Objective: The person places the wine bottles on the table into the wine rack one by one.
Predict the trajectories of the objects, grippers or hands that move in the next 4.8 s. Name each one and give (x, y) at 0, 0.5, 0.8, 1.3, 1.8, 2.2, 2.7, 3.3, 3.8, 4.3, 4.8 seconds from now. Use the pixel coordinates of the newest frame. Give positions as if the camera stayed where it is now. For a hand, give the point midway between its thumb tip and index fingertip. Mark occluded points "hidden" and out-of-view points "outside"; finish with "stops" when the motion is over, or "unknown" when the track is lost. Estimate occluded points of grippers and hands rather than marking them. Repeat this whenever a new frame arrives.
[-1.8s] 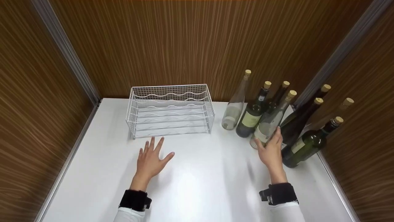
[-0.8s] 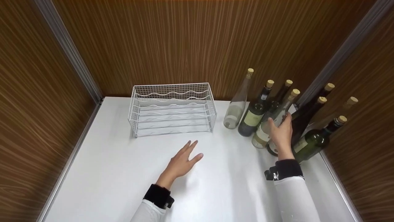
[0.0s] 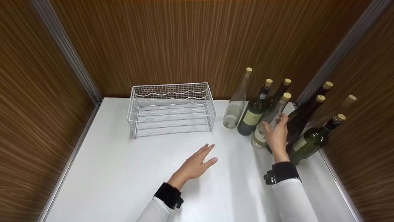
clear glass wine bottle with green and white label: (269, 123) (258, 131) (250, 137) (238, 146) (237, 149) (236, 151) (236, 153) (238, 153) (232, 154) (215, 151) (198, 151)
left hand: (219, 149) (224, 145) (223, 144) (220, 143) (220, 150) (225, 163) (222, 167) (225, 171) (218, 169) (202, 169) (187, 170)
right hand: (275, 116) (260, 127) (249, 135) (236, 148) (231, 153) (230, 156) (231, 158) (243, 154) (244, 152) (235, 151) unknown

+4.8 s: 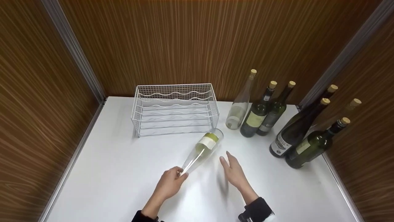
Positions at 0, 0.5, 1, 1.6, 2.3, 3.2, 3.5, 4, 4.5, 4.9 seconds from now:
clear glass wine bottle with green and white label: (201, 152) (182, 144) (168, 140) (156, 137) (147, 132) (146, 126) stops
left hand: (190, 170) (174, 165) (163, 162) (155, 160) (149, 153) (149, 145) (150, 143) (150, 142) stops

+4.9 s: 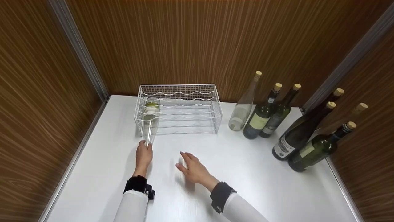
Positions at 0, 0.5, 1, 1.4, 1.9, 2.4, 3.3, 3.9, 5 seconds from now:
left hand: (151, 140) (150, 141) (151, 140) (150, 142) (151, 142) (162, 140) (193, 144) (209, 145) unknown
right hand: (182, 157) (180, 157) (182, 156) (187, 154) (196, 153) (209, 152) (234, 150) (253, 142) (272, 110)

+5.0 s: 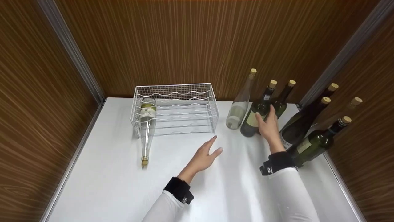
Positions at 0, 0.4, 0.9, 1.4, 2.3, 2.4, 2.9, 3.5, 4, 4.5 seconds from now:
dark green wine bottle with pale green label: (257, 112) (257, 112) (256, 114) (256, 116) (247, 125) (244, 129) (232, 140) (228, 146) stops
right hand: (268, 107) (269, 99) (267, 102) (266, 105) (247, 123) (244, 126) (228, 144) (224, 156) (226, 153) (233, 151)

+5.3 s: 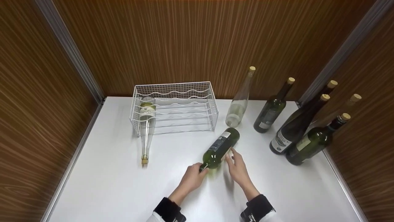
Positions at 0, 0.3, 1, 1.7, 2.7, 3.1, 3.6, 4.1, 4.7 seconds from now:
dark green wine bottle with pale green label: (219, 150) (213, 152) (195, 151) (177, 142) (164, 134) (164, 131) (165, 126) (166, 123) (166, 122)
left hand: (211, 168) (206, 171) (190, 170) (176, 163) (169, 155) (169, 150) (170, 144) (171, 139) (172, 139)
right hand: (233, 149) (229, 150) (215, 149) (202, 148) (188, 148) stops

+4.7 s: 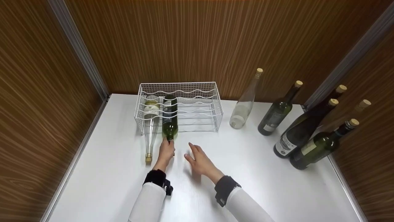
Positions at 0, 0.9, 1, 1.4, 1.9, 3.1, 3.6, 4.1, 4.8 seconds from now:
left hand: (176, 138) (175, 138) (176, 139) (174, 138) (174, 138) (176, 138) (173, 136) (181, 136) (197, 139)

